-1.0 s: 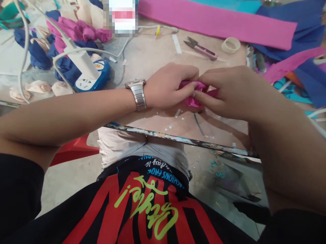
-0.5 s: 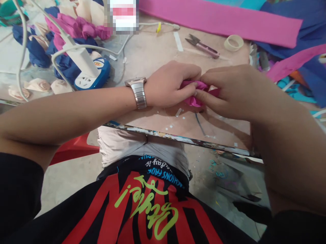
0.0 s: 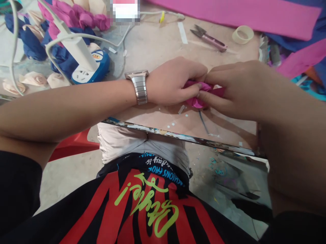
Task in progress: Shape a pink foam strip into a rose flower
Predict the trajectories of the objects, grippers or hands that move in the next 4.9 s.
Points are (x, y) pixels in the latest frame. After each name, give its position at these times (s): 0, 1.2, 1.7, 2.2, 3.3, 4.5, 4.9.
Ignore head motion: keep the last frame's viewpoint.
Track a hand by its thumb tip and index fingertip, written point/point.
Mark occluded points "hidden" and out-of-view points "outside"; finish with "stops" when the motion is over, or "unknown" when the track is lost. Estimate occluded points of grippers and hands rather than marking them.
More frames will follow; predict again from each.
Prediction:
left hand: (201, 87)/(195, 94) (198, 91)/(198, 90) (199, 92)/(203, 90) (203, 82)/(198, 88) (203, 81)/(198, 90) (201, 85)/(196, 91) (202, 91)/(195, 95)

